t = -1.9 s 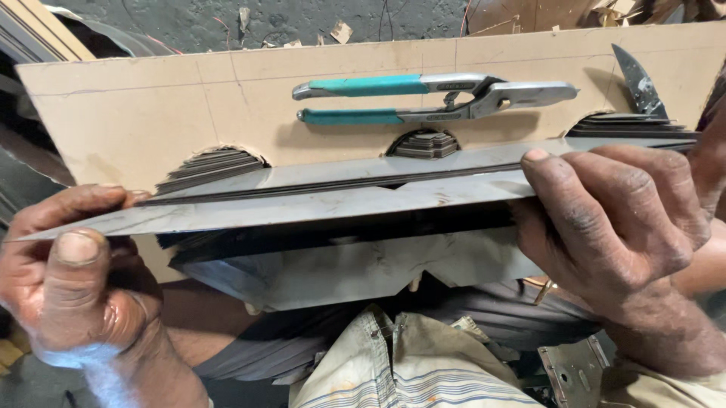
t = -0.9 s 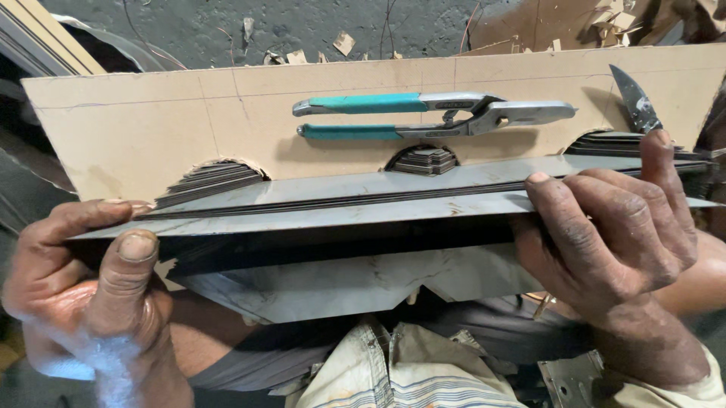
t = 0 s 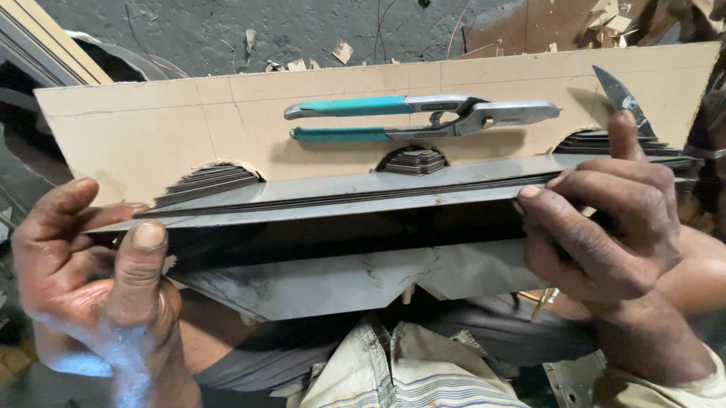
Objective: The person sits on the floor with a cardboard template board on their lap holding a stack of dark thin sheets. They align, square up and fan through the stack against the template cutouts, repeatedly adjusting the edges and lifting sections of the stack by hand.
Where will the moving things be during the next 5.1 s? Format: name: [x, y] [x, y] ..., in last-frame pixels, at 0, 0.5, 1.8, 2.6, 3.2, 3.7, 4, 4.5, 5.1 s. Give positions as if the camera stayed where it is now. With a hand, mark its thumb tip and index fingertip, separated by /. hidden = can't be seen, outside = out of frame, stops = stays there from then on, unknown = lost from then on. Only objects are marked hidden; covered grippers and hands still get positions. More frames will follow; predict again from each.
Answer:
thin grey steel lamination sheet: [386, 205] [402, 197] [410, 180] hidden hidden hidden hidden hidden hidden
thin grey steel lamination sheet: [413, 265] [413, 265] [413, 265] [420, 260] [432, 309] [400, 287] [458, 306] [498, 213] [456, 205]
left hand: [156, 226]/[85, 197] [198, 214]/[121, 177] [292, 214]/[250, 209] [391, 292]/[395, 235] [376, 323]/[400, 306] [371, 287]/[368, 287] [488, 281]/[539, 255] [596, 200]/[672, 155] [612, 202]/[680, 138]
right hand: [534, 202]/[521, 196] [542, 213]/[528, 189] [572, 174]/[559, 165] [438, 288]/[441, 260] [462, 311]/[497, 279] [598, 262]/[621, 256] [630, 275]/[663, 271] [641, 214]/[680, 181] [634, 209]/[668, 182]

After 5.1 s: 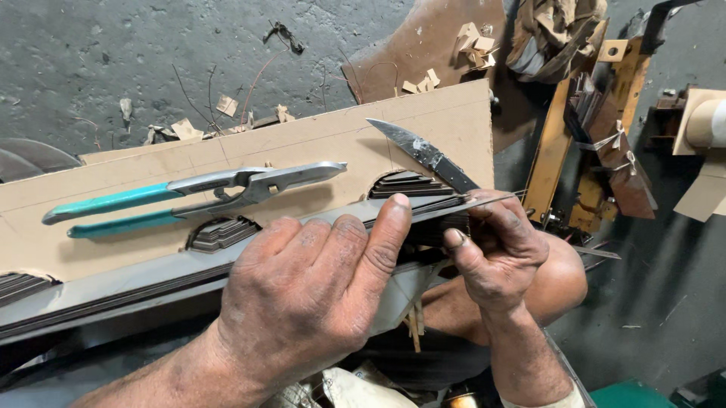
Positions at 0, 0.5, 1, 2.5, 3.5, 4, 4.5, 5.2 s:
thin grey steel lamination sheet: [227, 282] [224, 280] [228, 281] [257, 275] [267, 272] [230, 280] [248, 254] [258, 262]
left hand: [364, 258]/[393, 195] [362, 252]/[392, 194] [368, 261]/[391, 195] [402, 260]/[445, 212] [413, 244]/[462, 202] [182, 293]/[202, 258] [121, 295]/[127, 283] [109, 301]/[114, 273]
right hand: [453, 238]/[473, 210] [457, 242]/[470, 212] [463, 245]/[477, 217] [447, 239]/[457, 205] [446, 238]/[458, 205] [511, 244]/[529, 243] [476, 206]/[474, 194] [495, 221]/[487, 214]

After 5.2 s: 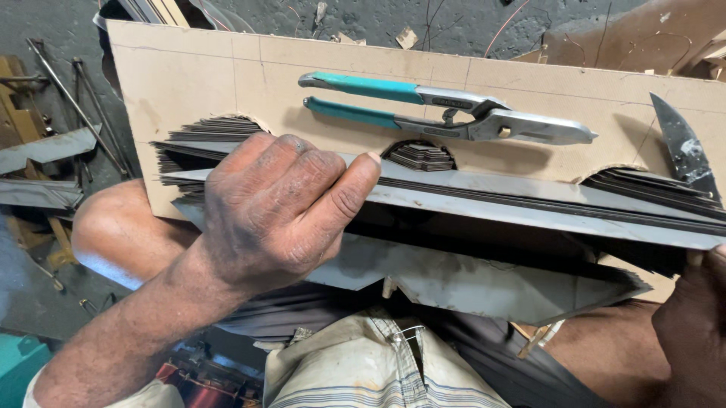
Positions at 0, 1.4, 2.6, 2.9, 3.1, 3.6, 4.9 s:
thin grey steel lamination sheet: [437, 204] [430, 191] [400, 180] [395, 204] hidden hidden hidden
thin grey steel lamination sheet: [391, 258] [391, 258] [391, 258] [391, 258] [391, 258] [398, 249] [375, 305]
left hand: [343, 181]/[370, 158] [352, 191]/[366, 182] [304, 200]/[333, 185] [325, 204]/[347, 187] [366, 279]/[377, 242] [366, 270]/[381, 230] [319, 309]/[271, 278]
right hand: [696, 278]/[684, 265] [707, 274]/[705, 258] [674, 226]/[665, 216] [641, 240]/[647, 234] [423, 311]/[436, 278] [418, 290]/[427, 250] [444, 300]/[461, 293]

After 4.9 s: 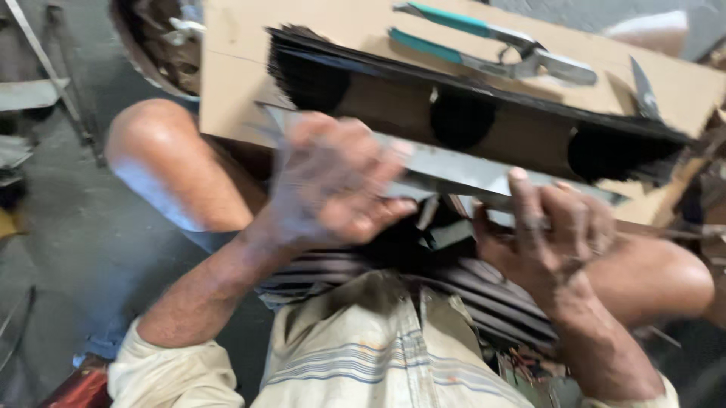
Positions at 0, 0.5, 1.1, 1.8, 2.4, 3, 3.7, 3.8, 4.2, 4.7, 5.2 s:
thin grey steel lamination sheet: [448, 189] [456, 177] [437, 122] [414, 30] [410, 39] [401, 46] [432, 91] [428, 88] [453, 99] [450, 109] [447, 109]
left hand: [402, 191]/[388, 140] [289, 129]/[235, 83] [262, 112]/[162, 44] [287, 89]/[226, 14] [283, 89]/[245, 87] [283, 93]/[247, 91] [211, 34]/[228, 39] [202, 26]/[232, 34] [247, 55]/[236, 44] [247, 62]/[232, 49] [260, 61]/[244, 49]
right hand: [486, 204]/[519, 174] [498, 218]/[501, 187] [383, 113]/[361, 83] [378, 73]/[373, 35] [358, 65]/[335, 31] [342, 59]/[317, 24] [524, 133]/[536, 114] [539, 134]/[550, 113] [557, 134]/[563, 111] [523, 148]/[546, 118] [530, 156]/[540, 130]

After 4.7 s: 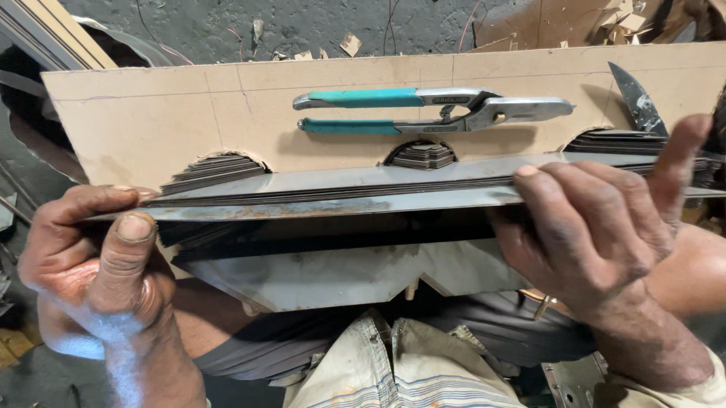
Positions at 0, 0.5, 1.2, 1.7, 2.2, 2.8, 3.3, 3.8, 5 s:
thin grey steel lamination sheet: [403, 203] [399, 201] [402, 198] [405, 197] [419, 189] [425, 176] [413, 153] hidden hidden
thin grey steel lamination sheet: [417, 261] [417, 261] [417, 261] [417, 261] [417, 261] [417, 261] [417, 261] [417, 261] [423, 246]
left hand: [139, 229]/[120, 206] [152, 224]/[134, 204] [152, 219]/[139, 205] [154, 222]/[129, 201] [199, 205]/[123, 167] [260, 205]/[249, 193] [286, 219]/[261, 195] [394, 294]/[393, 224] [402, 296]/[397, 237]
right hand: [505, 204]/[524, 172] [516, 208]/[521, 177] [504, 188]/[506, 169] [529, 202]/[545, 184] [556, 206]/[537, 186] [577, 174]/[581, 168] [576, 181]/[574, 168] [443, 283]/[452, 259] [441, 285]/[454, 255]

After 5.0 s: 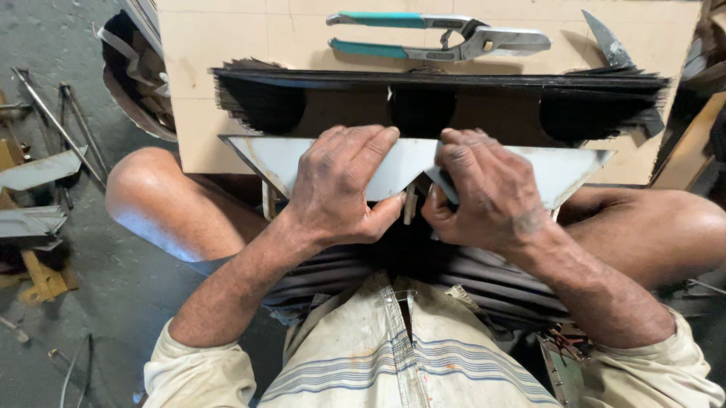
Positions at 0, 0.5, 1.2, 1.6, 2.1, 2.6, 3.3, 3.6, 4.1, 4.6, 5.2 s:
thin grey steel lamination sheet: [420, 156] [415, 178] [432, 156] [494, 94] [452, 98] [449, 95] stops
left hand: [397, 195]/[396, 129] [380, 181]/[398, 145] [434, 168]/[454, 140] [536, 107]/[592, 63] [583, 91]/[647, 30] [585, 86]/[643, 29] [586, 82]/[640, 22] [585, 84]/[633, 27] [582, 87]/[631, 28] [585, 88]/[632, 30] [588, 86]/[637, 28]
right hand: [432, 187]/[442, 149] [596, 181]/[608, 166] [628, 181]/[638, 173] [638, 154]/[688, 127] [609, 151]/[643, 126] [620, 147]/[650, 122] [622, 147]/[648, 127] [620, 156]/[651, 127] [623, 149]/[650, 123] [622, 154]/[648, 131] [625, 153]/[652, 127]

